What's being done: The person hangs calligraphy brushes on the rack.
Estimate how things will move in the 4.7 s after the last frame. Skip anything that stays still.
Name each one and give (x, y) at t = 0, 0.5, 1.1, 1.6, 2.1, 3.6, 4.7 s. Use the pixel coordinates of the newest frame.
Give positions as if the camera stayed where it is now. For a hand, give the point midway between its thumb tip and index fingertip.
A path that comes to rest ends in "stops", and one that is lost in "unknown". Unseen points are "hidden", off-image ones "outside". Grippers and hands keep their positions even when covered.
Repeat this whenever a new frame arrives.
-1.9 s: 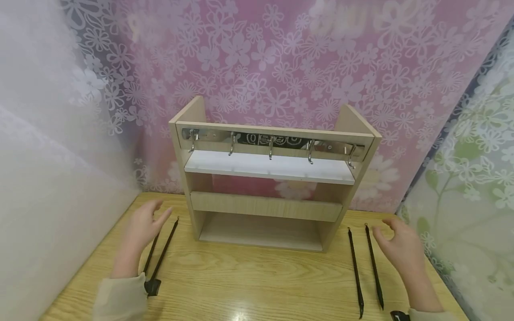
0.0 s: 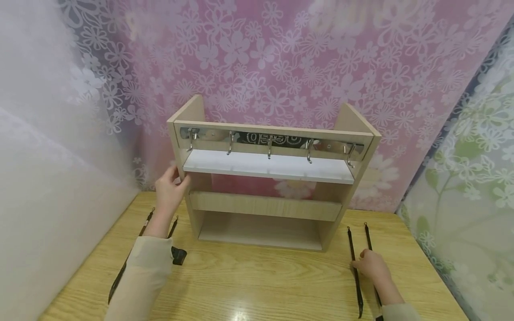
black calligraphy brush: (355, 270) (355, 270) (355, 269) (361, 255) (362, 247) (352, 222) (347, 222)
right hand: (361, 259) (358, 262) (359, 261) (366, 249) (368, 242) (355, 226) (351, 224)

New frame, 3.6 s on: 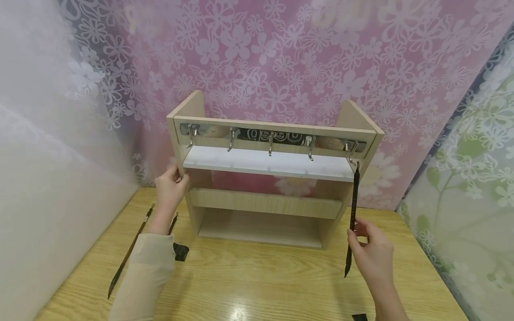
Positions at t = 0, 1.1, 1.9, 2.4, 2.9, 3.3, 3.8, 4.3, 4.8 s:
black calligraphy brush: (353, 220) (348, 220) (340, 214) (335, 207) (332, 205) stops
right hand: (356, 225) (352, 222) (344, 219) (337, 213) (334, 211) (335, 211) (335, 211) (342, 216) (356, 223)

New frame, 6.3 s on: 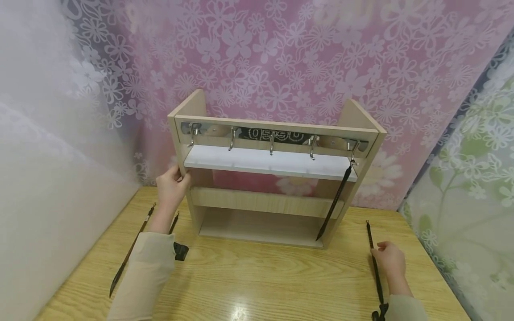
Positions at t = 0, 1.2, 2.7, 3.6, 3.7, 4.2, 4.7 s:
black calligraphy brush: (374, 261) (374, 261) (370, 241) (352, 232) (347, 229) (323, 219) (315, 214)
right hand: (380, 246) (378, 253) (375, 238) (354, 232) (350, 231) (327, 222) (319, 217)

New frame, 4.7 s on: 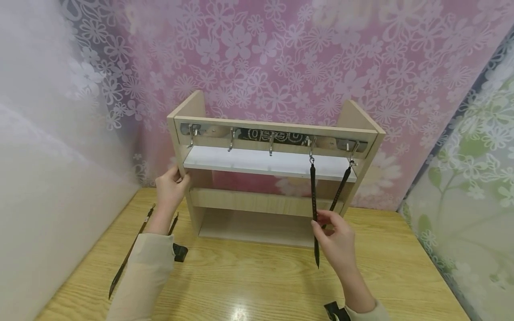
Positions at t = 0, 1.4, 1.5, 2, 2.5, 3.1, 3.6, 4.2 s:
black calligraphy brush: (315, 215) (307, 206) (305, 205) (300, 203) stops
right hand: (318, 217) (310, 209) (309, 209) (304, 206) (304, 205) (305, 205) (309, 204) (328, 204)

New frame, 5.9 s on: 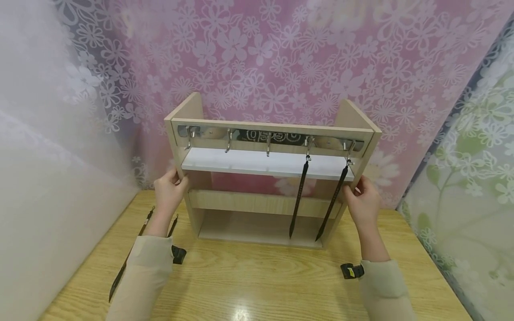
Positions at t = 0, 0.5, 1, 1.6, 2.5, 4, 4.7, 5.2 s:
brown calligraphy brush with white label: (132, 251) (132, 251) (132, 251) (132, 251) (132, 251) (135, 248) (134, 243) (138, 227)
left hand: (192, 172) (193, 172) (193, 174) (180, 192) (157, 216) (143, 250) (139, 245) (143, 230)

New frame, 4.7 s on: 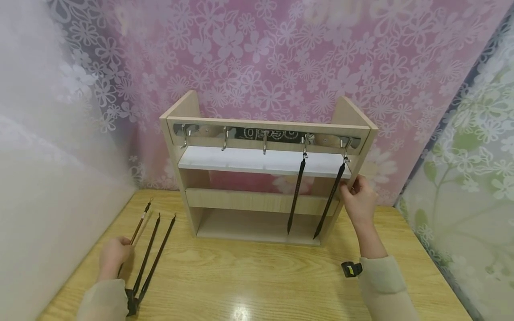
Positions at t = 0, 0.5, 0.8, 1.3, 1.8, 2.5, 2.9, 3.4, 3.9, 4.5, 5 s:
brown calligraphy brush with white label: (132, 243) (135, 227) (141, 219) (155, 214) (186, 215) (220, 213) (238, 210) (249, 208) (250, 207) (252, 204) (257, 201)
left hand: (137, 244) (140, 230) (148, 222) (163, 220) (192, 224) (226, 221) (244, 219) (253, 217) (255, 216) (258, 214) (263, 211)

